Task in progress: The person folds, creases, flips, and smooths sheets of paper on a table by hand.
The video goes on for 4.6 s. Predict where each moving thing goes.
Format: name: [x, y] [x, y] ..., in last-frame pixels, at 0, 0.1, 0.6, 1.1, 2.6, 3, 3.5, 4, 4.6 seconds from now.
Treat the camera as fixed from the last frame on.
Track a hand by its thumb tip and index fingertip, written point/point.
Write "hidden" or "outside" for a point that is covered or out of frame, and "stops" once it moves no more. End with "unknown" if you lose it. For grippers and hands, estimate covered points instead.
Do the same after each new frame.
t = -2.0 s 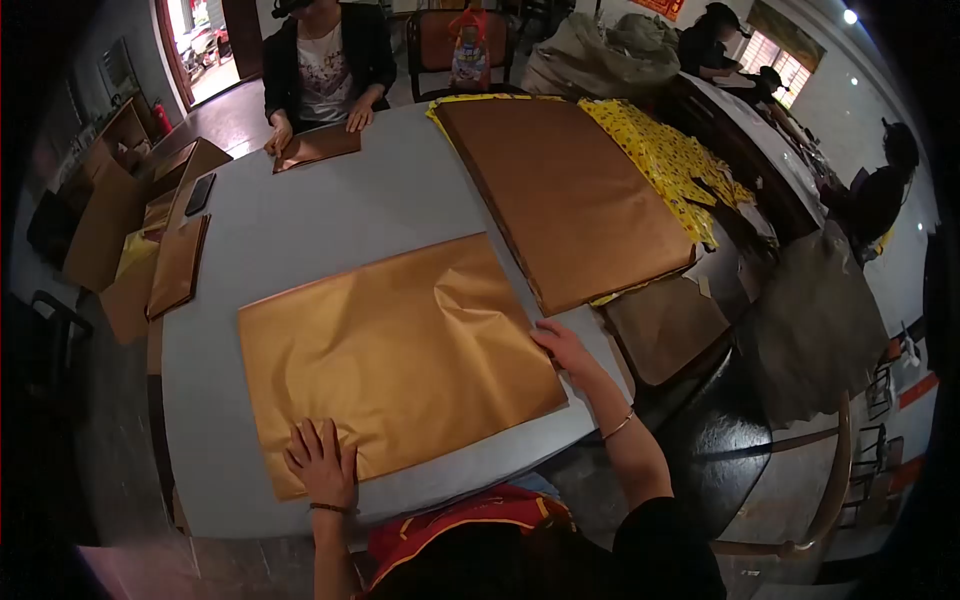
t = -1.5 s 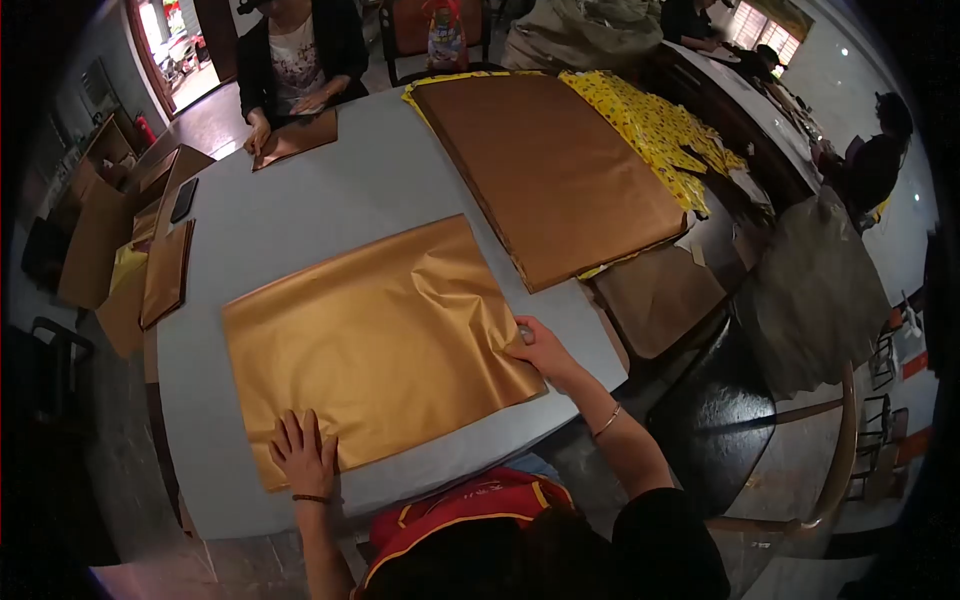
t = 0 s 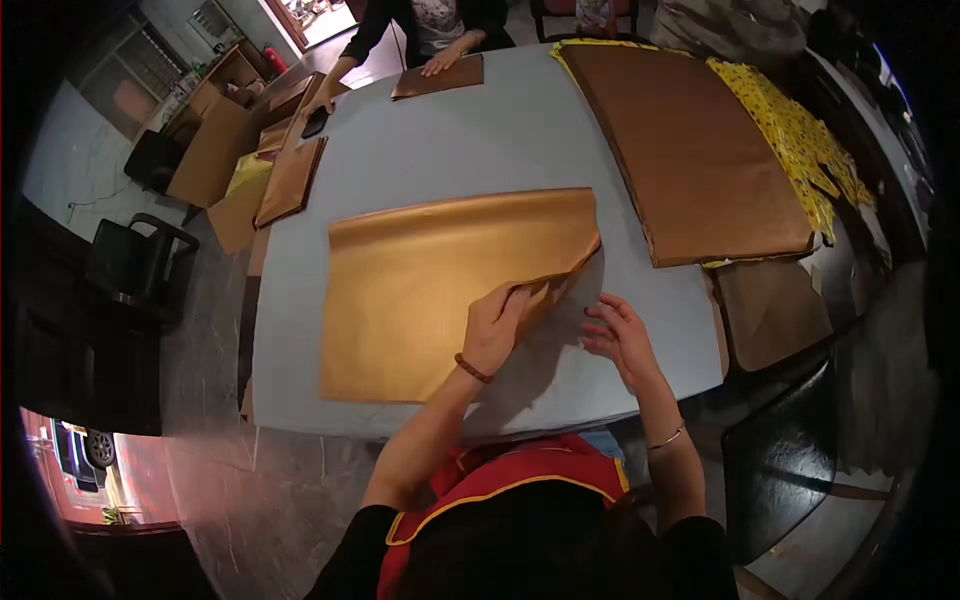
large gold paper sheet with brown backing: [458, 285] [457, 290] [473, 309] [469, 314] [452, 297] [453, 305] [451, 307] [446, 304] [455, 298]
left hand: [521, 293]/[527, 285] [519, 290]/[527, 279] [570, 410]/[585, 388] [524, 420]/[548, 398] [402, 355]/[407, 331] [464, 396]/[471, 379] [482, 391]/[487, 374] [510, 344]/[527, 340] [498, 316]/[514, 325]
right hand: [609, 307]/[600, 298] [605, 302]/[593, 296] [620, 273]/[594, 271] [620, 237]/[619, 229] [640, 226]/[618, 223] [637, 227]/[617, 226] [635, 243]/[632, 229] [550, 330]/[546, 326] [543, 317]/[544, 326]

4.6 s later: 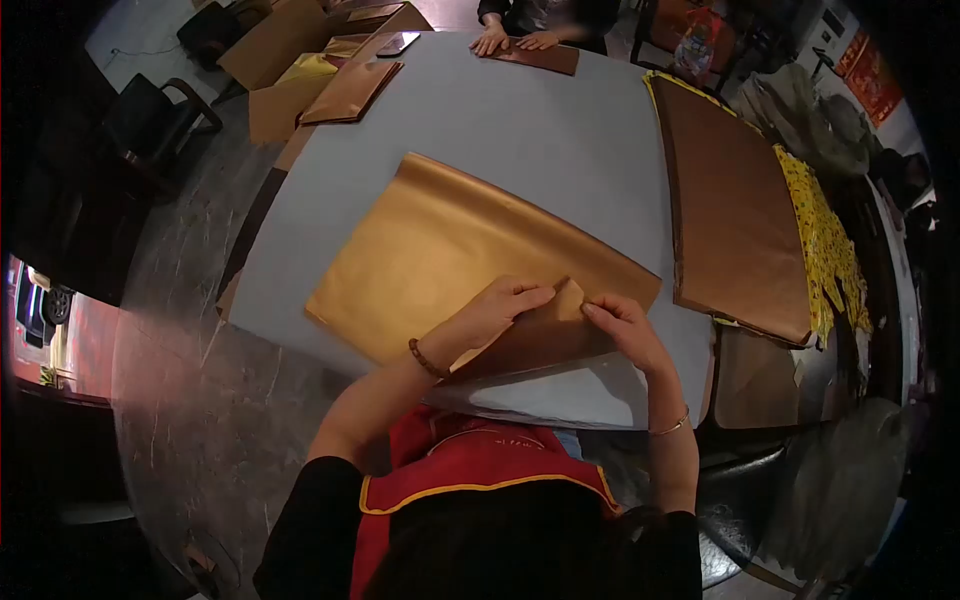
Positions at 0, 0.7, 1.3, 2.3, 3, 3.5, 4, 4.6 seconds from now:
large gold paper sheet with brown backing: [480, 262] [482, 274] [543, 287] [505, 275] stops
left hand: [546, 292]/[556, 306] [556, 321]/[560, 331] [572, 317]/[572, 323] [569, 298]/[573, 303] [572, 301]/[563, 301] [569, 278]/[571, 296] [581, 294]/[588, 297] [578, 295]/[585, 300]
right hand: [588, 307]/[581, 316] [595, 343]/[587, 342] [594, 321]/[588, 303] [585, 313]/[580, 306] [600, 304]/[592, 298] [613, 293]/[611, 286] [623, 294]/[625, 284] [619, 292]/[619, 282]

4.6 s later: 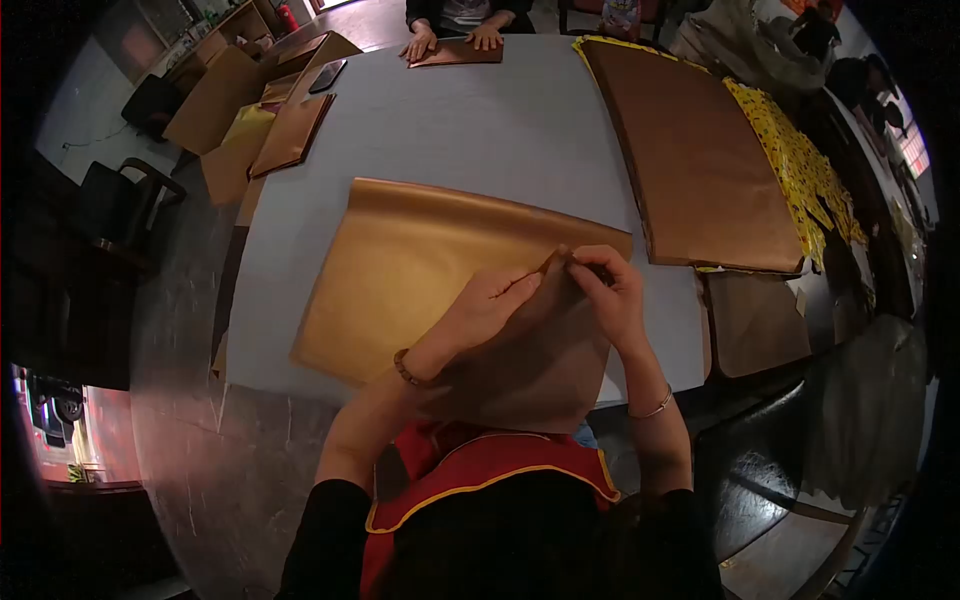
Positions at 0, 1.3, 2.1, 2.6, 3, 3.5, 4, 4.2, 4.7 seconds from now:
large gold paper sheet with brown backing: [450, 282] [454, 280] [419, 283] [423, 286] [412, 295] [430, 249] [421, 231] stops
left hand: [532, 283]/[544, 286] [534, 271]/[539, 227] [538, 278]/[527, 206] [413, 343]/[418, 316] [303, 316]/[303, 313] [250, 158]/[256, 143] [228, 152]/[234, 137] [230, 157]/[235, 145] [232, 144]/[236, 135]
right hand: [575, 269]/[573, 259] [578, 261]/[568, 241] [571, 254]/[568, 250] [649, 216]/[639, 211] [694, 188]/[683, 182] [681, 58]/[670, 55] [631, 26]/[622, 25] [607, 23]/[599, 21] [591, 19]/[594, 14]

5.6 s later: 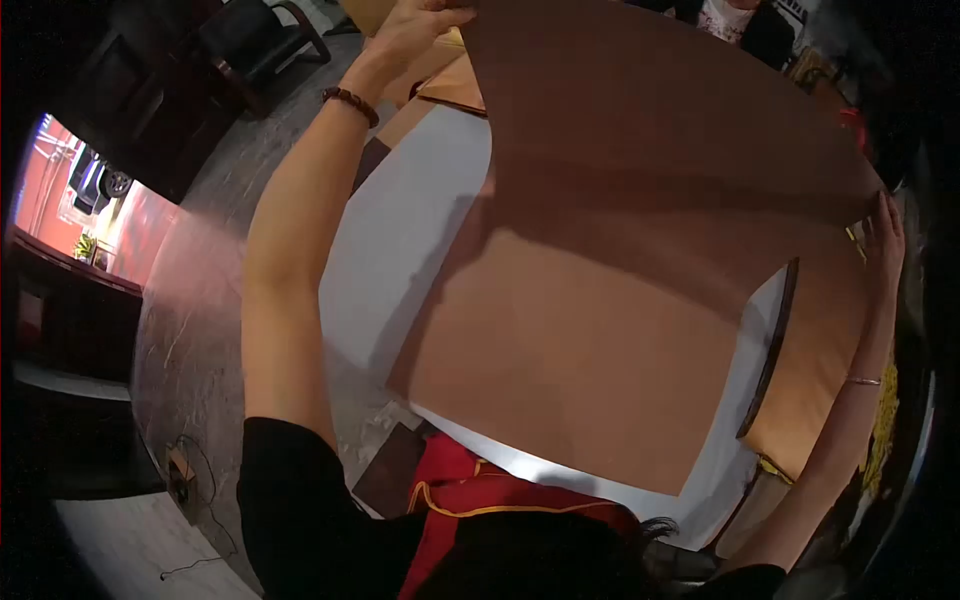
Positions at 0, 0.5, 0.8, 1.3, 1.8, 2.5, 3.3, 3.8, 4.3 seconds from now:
large gold paper sheet with brown backing: [622, 247] [599, 286] [591, 312] [652, 347] [640, 335] [638, 329] [636, 357] [630, 360] [611, 352]
left hand: [448, 20]/[454, 18] [403, 100]/[416, 95] [400, 182]/[420, 166] [424, 270]/[441, 256] [419, 283]/[434, 268] [429, 280]/[431, 254] [413, 326]/[420, 300] [405, 344]/[413, 321] [406, 350]/[400, 319]
right hand: [881, 206]/[885, 191] [867, 330]/[876, 304] [820, 384]/[817, 362] [768, 431]/[761, 426] [741, 444]/[759, 425] [738, 433]/[734, 419] [724, 467]/[722, 454] [716, 477]/[711, 469] [717, 474]/[711, 470]

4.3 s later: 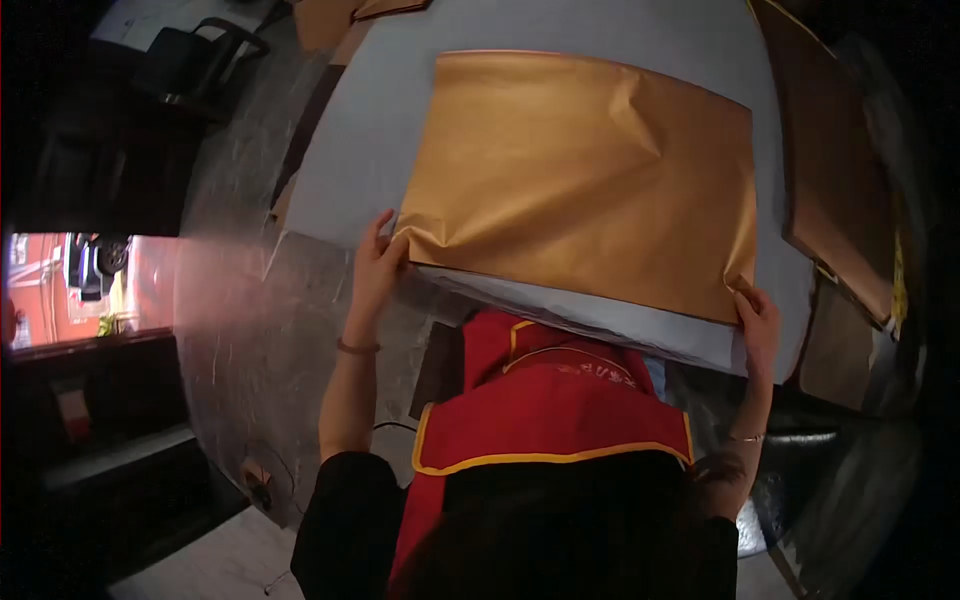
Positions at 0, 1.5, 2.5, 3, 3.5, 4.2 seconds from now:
large gold paper sheet with brown backing: [588, 177] [555, 190] [556, 190] [562, 180] [603, 179] [630, 187]
left hand: [403, 231]/[393, 211] [388, 244]/[387, 221] [383, 235]/[391, 215] [380, 229]/[394, 222] [385, 240]/[397, 232] [420, 219]/[415, 200]
right hand: [743, 292]/[737, 290] [740, 294]/[742, 286] [754, 286]/[764, 264] [759, 281]/[758, 268] [750, 285]/[745, 280] [753, 276]/[750, 269]

